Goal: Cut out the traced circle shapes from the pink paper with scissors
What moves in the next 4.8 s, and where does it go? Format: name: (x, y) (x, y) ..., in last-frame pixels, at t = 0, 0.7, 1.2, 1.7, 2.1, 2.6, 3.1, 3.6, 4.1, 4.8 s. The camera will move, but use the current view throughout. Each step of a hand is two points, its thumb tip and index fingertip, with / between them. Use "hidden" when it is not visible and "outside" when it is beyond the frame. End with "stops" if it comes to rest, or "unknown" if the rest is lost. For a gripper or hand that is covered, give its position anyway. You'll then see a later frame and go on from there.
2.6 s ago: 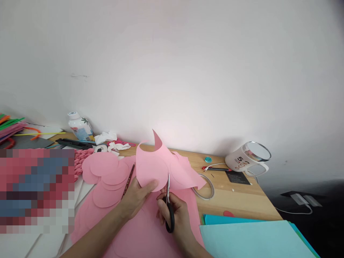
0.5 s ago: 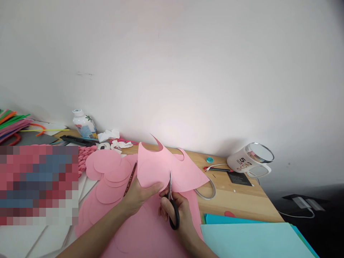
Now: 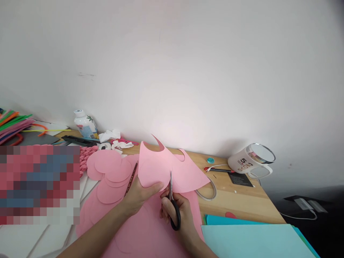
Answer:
black-handled scissors: (173, 201) (171, 201) (169, 203) (160, 208) (163, 196) (165, 192) (168, 189) stops
pink paper sheet with circular cutouts: (169, 168) (170, 169) (174, 173) (176, 173) (177, 172) (178, 170) stops
left hand: (164, 183)/(164, 175) (162, 179)/(164, 174) (163, 178)/(165, 173) (157, 172)/(155, 178) (157, 170)/(159, 169) (158, 174)/(159, 181) (159, 175)/(159, 182) (161, 177)/(161, 183) (162, 176)/(161, 178) (162, 176)/(161, 175)
right hand: (160, 197)/(162, 203) (157, 197)/(161, 203) (161, 201)/(159, 200) (156, 201)/(148, 207) (157, 194)/(152, 197) (158, 192)/(156, 191) (159, 191)/(162, 197) stops

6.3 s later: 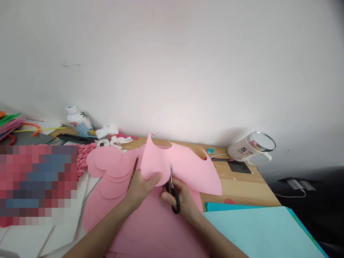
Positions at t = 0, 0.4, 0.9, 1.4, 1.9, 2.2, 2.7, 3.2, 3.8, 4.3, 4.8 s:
pink paper sheet with circular cutouts: (181, 166) (182, 166) (182, 166) (182, 166) (183, 166) (186, 166) (187, 166) (188, 166) (191, 166) stops
left hand: (163, 173)/(162, 169) (162, 172)/(161, 172) (163, 172)/(162, 173) (163, 172)/(161, 173) (164, 172)/(158, 183) (165, 175)/(158, 188) (165, 174)/(157, 187) (165, 173)/(156, 187) (163, 172)/(159, 188) (164, 174)/(159, 189) (164, 174)/(157, 192)
right hand: (160, 197)/(167, 193) (161, 194)/(165, 191) (163, 191)/(165, 193) stops

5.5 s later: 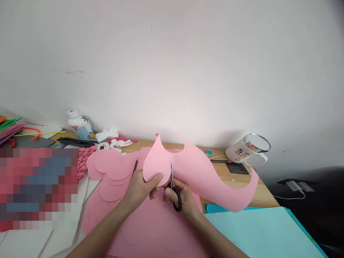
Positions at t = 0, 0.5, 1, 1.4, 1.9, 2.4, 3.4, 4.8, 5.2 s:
pink paper sheet with circular cutouts: (193, 168) (193, 168) (195, 169) (193, 170) (197, 170) (198, 170) (199, 171) (202, 174) (207, 176)

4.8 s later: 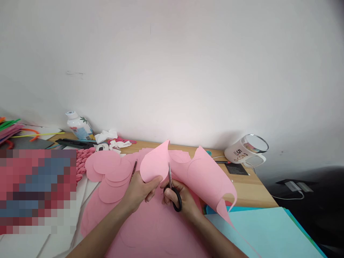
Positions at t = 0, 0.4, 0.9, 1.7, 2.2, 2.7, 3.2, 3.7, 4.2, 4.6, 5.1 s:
black-handled scissors: (171, 187) (172, 186) (172, 185) (190, 177) (178, 186) (225, 204) (166, 182) (169, 182) stops
pink paper sheet with circular cutouts: (202, 175) (207, 177) (207, 178) (181, 162) (186, 163) (164, 179) (174, 167) (178, 169) stops
left hand: (162, 178)/(152, 193) (162, 179)/(152, 194) (162, 179)/(153, 193) (157, 171)/(163, 167) (153, 168)/(160, 161) (140, 167)/(129, 169) (153, 164)/(159, 166) (161, 172)/(163, 177) (164, 176)/(168, 180) (165, 175)/(168, 182) (163, 174)/(165, 181)
right hand: (164, 190)/(164, 191) (166, 189)/(166, 191) (165, 188)/(165, 190) (196, 171)/(177, 161) (177, 193)/(165, 180) (191, 213)/(197, 166) (160, 182)/(157, 185) (161, 184)/(161, 190) (166, 188)/(165, 190) (165, 184)/(163, 188) (164, 184)/(165, 191)

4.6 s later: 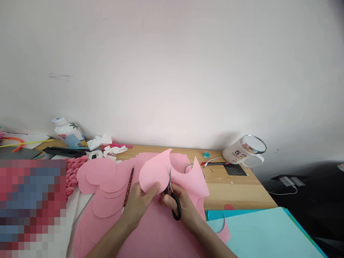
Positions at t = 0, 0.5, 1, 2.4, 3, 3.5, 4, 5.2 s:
left hand: (164, 184)/(168, 192) (162, 183)/(165, 190) (162, 183)/(164, 182) (160, 185)/(163, 187) (159, 185)/(160, 185) (157, 181)/(155, 192) (162, 186)/(155, 202) (160, 186)/(155, 199)
right hand: (164, 197)/(163, 199) (163, 196)/(165, 202) (163, 195)/(166, 204) (163, 196)/(165, 201) (164, 195)/(166, 202) (162, 197)/(165, 205) (160, 202)/(161, 203) (158, 202)/(162, 202)

